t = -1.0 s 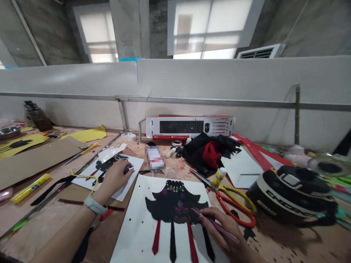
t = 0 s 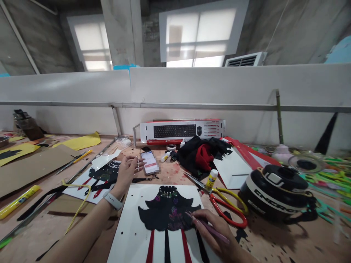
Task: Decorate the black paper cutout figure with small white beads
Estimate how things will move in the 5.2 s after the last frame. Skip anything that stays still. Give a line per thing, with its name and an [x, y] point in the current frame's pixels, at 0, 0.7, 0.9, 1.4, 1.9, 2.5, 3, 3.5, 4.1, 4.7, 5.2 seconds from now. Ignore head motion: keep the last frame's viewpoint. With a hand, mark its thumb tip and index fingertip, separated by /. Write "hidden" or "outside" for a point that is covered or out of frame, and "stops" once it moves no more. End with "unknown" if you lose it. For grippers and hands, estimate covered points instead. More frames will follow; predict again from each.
pink tweezers: [208, 228] [218, 225] [218, 230] [222, 246] [214, 240] [215, 242] [211, 249] [231, 218] [214, 230] stops
clear plastic bead sheet: [141, 164] [187, 221] [190, 232] [194, 245] [196, 253] [196, 252] [192, 240] [189, 230] [188, 224] [189, 226] [189, 229]
left hand: [139, 156]/[140, 155] [184, 212]/[183, 211] [188, 232]/[184, 237] [192, 251]/[195, 259] [193, 260]/outside [193, 262]/outside outside [184, 231]/[188, 234] [179, 223]/[184, 223] [181, 230]/[188, 229] [182, 231]/[188, 232]
right hand: [196, 220]/[191, 217] [195, 216]/[193, 222] [200, 223]/[198, 229] [200, 235]/[200, 245] [196, 232]/[199, 246] [195, 231]/[201, 247] [190, 238]/[198, 251] [226, 205]/[205, 200] [200, 226]/[195, 223] [198, 225]/[194, 229] [200, 224]/[195, 232]

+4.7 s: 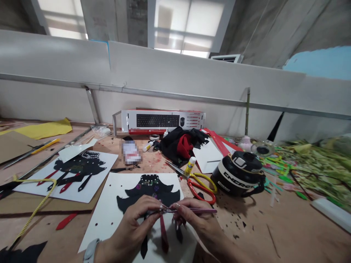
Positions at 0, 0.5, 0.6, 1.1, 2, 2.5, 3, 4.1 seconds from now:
pink tweezers: [190, 210] [190, 210] [190, 213] [194, 200] [196, 209] stops
scissors with red and yellow handles: [190, 180] [190, 180] [190, 180] [190, 180] [190, 180] [190, 181] [192, 194] [184, 196]
clear plastic bead sheet: [167, 208] [167, 211] [167, 210] [173, 216] [172, 223] [173, 225] [163, 208] [160, 205]
left hand: [159, 212]/[166, 211] [160, 213]/[166, 214] [160, 212]/[165, 212] [158, 208]/[162, 207] [157, 212]/[161, 214] [157, 206]/[158, 208] [147, 193]/[151, 193] [142, 181]/[145, 182]
right hand: [176, 206]/[172, 210] [177, 205]/[172, 212] [177, 208]/[172, 216] [180, 196]/[175, 194] [208, 193]/[201, 185] [206, 192]/[204, 189] [184, 198]/[191, 197] [185, 201]/[191, 197]

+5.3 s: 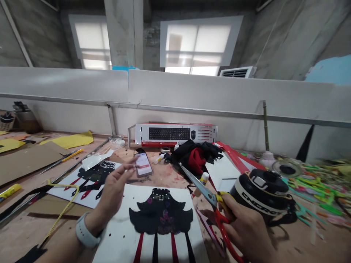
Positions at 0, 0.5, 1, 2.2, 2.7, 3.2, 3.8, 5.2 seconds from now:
pink tweezers: [210, 232] [210, 232] [210, 232] [210, 232] [210, 232] [210, 232] [199, 212] [172, 251]
scissors with red and yellow handles: [216, 203] [201, 212] [197, 215] [191, 229] [200, 213] [209, 205] [205, 202] [205, 202]
clear plastic bead sheet: [129, 164] [118, 150] hidden hidden hidden hidden hidden hidden
small strip of white beads: hidden hidden hidden [147, 192] hidden hidden hidden [170, 243]
left hand: [135, 167]/[135, 167] [116, 147]/[117, 147] unknown
right hand: [221, 215]/[215, 203] [206, 217]/[210, 219] [202, 220]/[203, 214] [186, 244]/[199, 244] [200, 222]/[207, 223] [217, 209]/[219, 208] [215, 224]/[213, 226] [176, 256]/[169, 255]

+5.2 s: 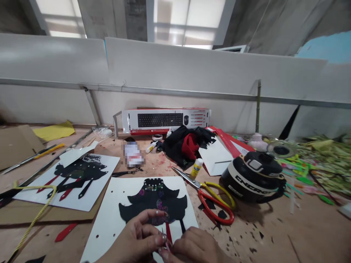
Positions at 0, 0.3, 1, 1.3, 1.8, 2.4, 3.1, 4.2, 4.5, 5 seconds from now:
pink tweezers: [167, 247] [167, 245] [193, 235] [184, 199] [183, 208] [179, 212] [179, 212] [170, 218] [160, 216] [159, 219]
small strip of white beads: [165, 238] [164, 237] [166, 221] [163, 203] [158, 206] [157, 209] [156, 209] [156, 211] [155, 210] [153, 212]
left hand: [163, 235]/[162, 215] [162, 233]/[161, 215] [159, 222]/[160, 212] [157, 212]/[159, 209] [155, 207]/[157, 210] [156, 209]/[159, 214] stops
right hand: [172, 252]/[163, 253] [174, 249]/[165, 250] [179, 232]/[175, 218] [170, 200]/[168, 198] [167, 209]/[165, 203] [166, 212]/[162, 207] [166, 212]/[162, 208] [165, 214]/[162, 215] [166, 221]/[160, 220] [169, 226]/[155, 224]

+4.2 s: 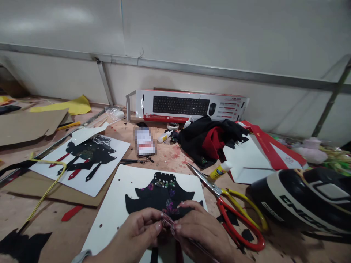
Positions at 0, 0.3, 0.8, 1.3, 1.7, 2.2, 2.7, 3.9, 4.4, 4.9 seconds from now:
pink tweezers: [184, 234] [172, 228] [170, 233] [199, 208] [178, 189] [178, 191] [179, 190] [180, 191] [206, 180] [230, 174]
small strip of white beads: [166, 218] [165, 218] [163, 220] [171, 192] [159, 184] [160, 184] [160, 184] [161, 185] stops
left hand: [168, 222]/[168, 222] [168, 221]/[168, 222] [168, 223]/[168, 219] [168, 221]/[170, 220] [166, 222]/[172, 221] [166, 221]/[171, 222] [156, 215]/[166, 209] [142, 189]/[160, 184] [142, 192]/[161, 186] [140, 191]/[157, 185]
right hand: [178, 229]/[175, 233] [180, 241]/[172, 238] [183, 249]/[165, 243] [180, 202]/[176, 199] [167, 186]/[164, 186] [166, 187]/[164, 187] [166, 187]/[164, 186] [166, 187]/[166, 188] [187, 170]/[187, 172] [209, 162]/[209, 162]

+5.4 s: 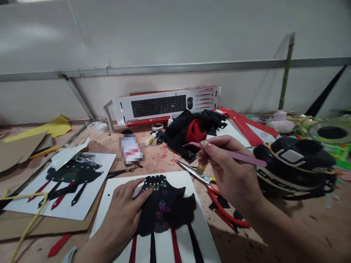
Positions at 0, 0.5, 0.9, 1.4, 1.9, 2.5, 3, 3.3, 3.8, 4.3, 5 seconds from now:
pink tweezers: [230, 154] [231, 154] [232, 151] [233, 151] [273, 172] [228, 218] [224, 225] [223, 224] [221, 224] [220, 228] [221, 233]
clear and white plastic packet: [69, 154] [69, 154] [69, 154] [69, 154] [69, 154] [69, 154] [69, 154] [69, 154] [69, 154] [69, 152] [78, 135]
left hand: [135, 201]/[153, 189] [132, 198]/[147, 185] [127, 189]/[135, 177] [132, 193]/[144, 183] [83, 163]/[74, 151] [71, 167]/[50, 167] [59, 167]/[49, 163] [55, 165]/[45, 161] [51, 164]/[43, 161] [79, 163]/[73, 157] [69, 150]/[71, 141]
right hand: [205, 143]/[207, 144] [206, 144]/[207, 144] [207, 141]/[209, 142] [206, 142]/[207, 141] [228, 156]/[226, 153] [201, 210]/[203, 207] [204, 219]/[200, 212] [203, 218]/[200, 211] [204, 219]/[200, 211] [199, 219]/[193, 218] [198, 226]/[192, 222]

